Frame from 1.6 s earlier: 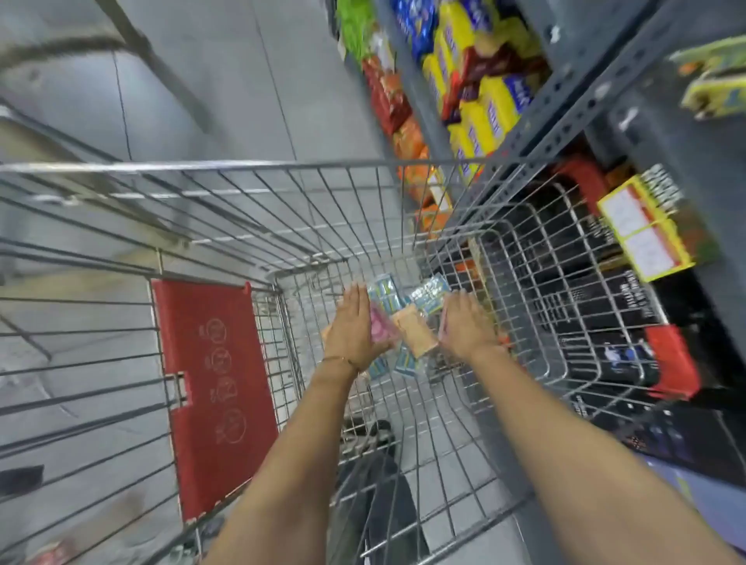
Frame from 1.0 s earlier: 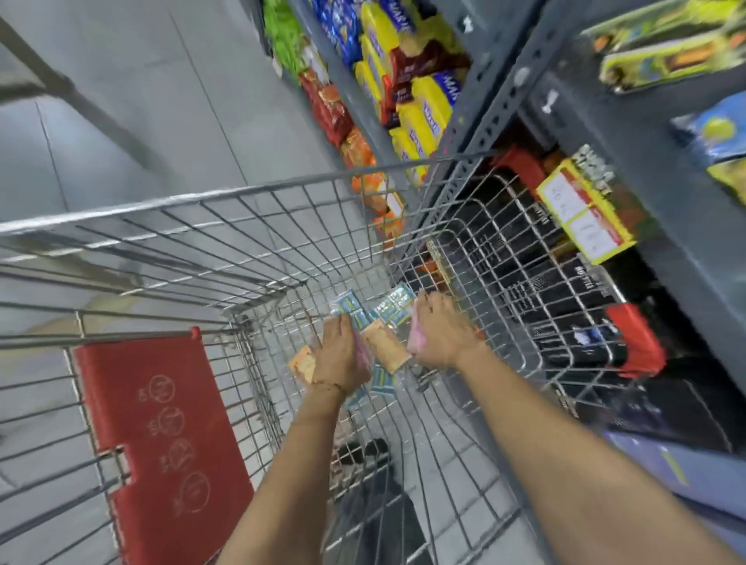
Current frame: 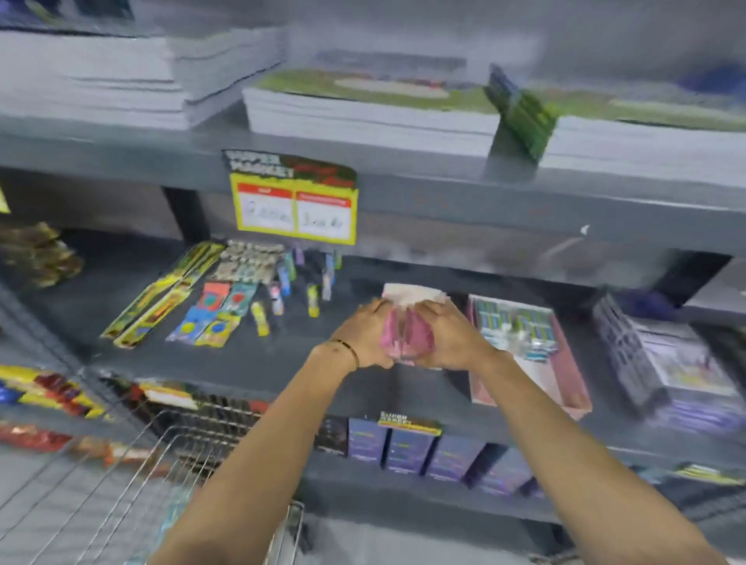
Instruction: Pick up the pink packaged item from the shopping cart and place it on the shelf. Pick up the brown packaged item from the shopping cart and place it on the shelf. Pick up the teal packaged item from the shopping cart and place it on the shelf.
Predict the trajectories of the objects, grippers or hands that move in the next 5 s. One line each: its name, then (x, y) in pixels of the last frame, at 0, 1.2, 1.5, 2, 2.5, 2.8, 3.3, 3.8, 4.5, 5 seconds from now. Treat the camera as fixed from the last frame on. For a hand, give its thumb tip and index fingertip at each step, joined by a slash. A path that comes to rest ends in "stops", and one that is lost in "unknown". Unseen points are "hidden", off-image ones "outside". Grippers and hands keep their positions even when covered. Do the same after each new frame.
pink packet: (394, 333) (384, 321) (384, 321) (384, 321) (384, 321) (384, 321) hidden hidden hidden hidden
brown biscuit-print packet: hidden hidden hidden outside outside (190, 451) (393, 318) (400, 311) stops
brown biscuit-print packet: (190, 563) (190, 563) (190, 563) (180, 556) (168, 548) (214, 435) (421, 317) (421, 314) (424, 306) (424, 306)
left hand: (395, 364)/(393, 300) (219, 423)/(181, 377) outside outside outside (194, 489)/(166, 428) (392, 350)/(393, 290) (395, 332)/(403, 282) (149, 502)/(89, 467) outside
right hand: (409, 365)/(411, 309) (251, 403)/(223, 367) (166, 550)/(137, 514) (192, 555)/outside outside/(135, 530) (224, 475)/(198, 404) (421, 353)/(417, 298) (421, 338)/(414, 302) (186, 463)/(168, 425) (157, 558)/(161, 515)

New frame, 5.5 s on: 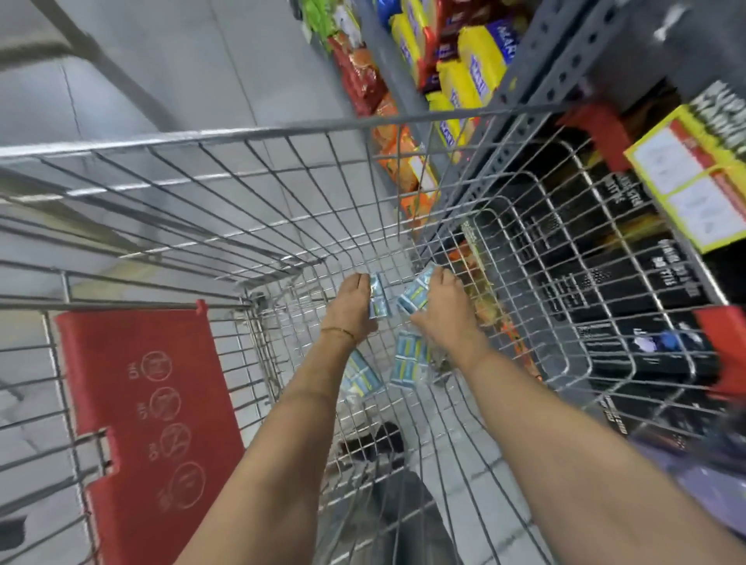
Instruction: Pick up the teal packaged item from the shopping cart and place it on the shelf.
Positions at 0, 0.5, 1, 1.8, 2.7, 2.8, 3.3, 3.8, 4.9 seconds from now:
teal packet: (377, 298) (568, 311) hidden outside hidden hidden hidden hidden hidden
teal packet: (416, 291) (651, 327) hidden outside hidden hidden hidden hidden hidden
teal packet: (408, 359) (408, 359) (408, 359) (408, 359) (408, 359) (408, 359) (408, 359) (395, 378) hidden
left hand: (373, 319)/(365, 270) (527, 361)/(547, 267) unknown
right hand: (411, 313)/(440, 263) (649, 387)/(695, 255) unknown

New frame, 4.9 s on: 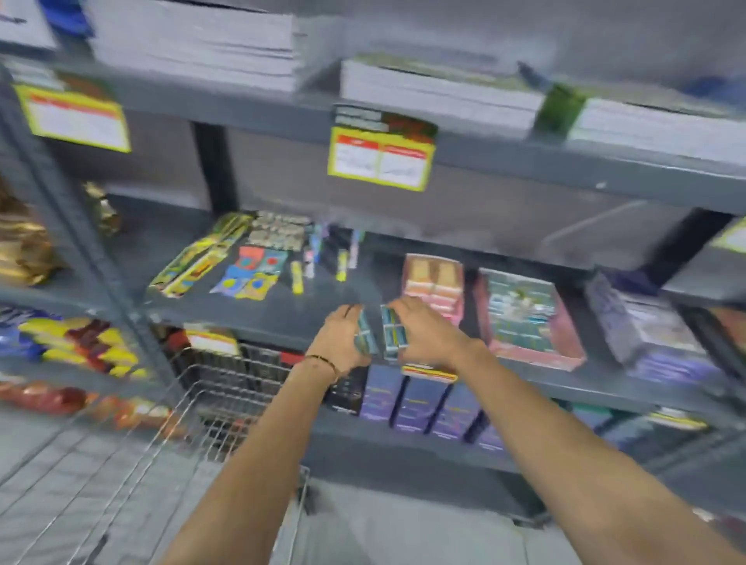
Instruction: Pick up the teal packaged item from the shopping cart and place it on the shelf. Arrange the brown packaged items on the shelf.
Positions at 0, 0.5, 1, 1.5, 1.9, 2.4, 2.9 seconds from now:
teal packet: (366, 333) (533, 320) (528, 331) (530, 332) (529, 313) stops
teal packet: (393, 331) (561, 325) (547, 335) (550, 333) (550, 322) stops
left hand: (369, 353)/(365, 314) (519, 338)/(524, 291) (501, 333)/(516, 320) (503, 332)/(515, 323) (495, 295)/(492, 276) (402, 294)/(416, 268) (407, 294)/(418, 269)
right hand: (392, 354)/(391, 310) (556, 344)/(548, 307) (538, 348)/(526, 323) (542, 349)/(531, 327) (515, 308)/(510, 292) (455, 298)/(439, 271) (460, 297)/(440, 273)

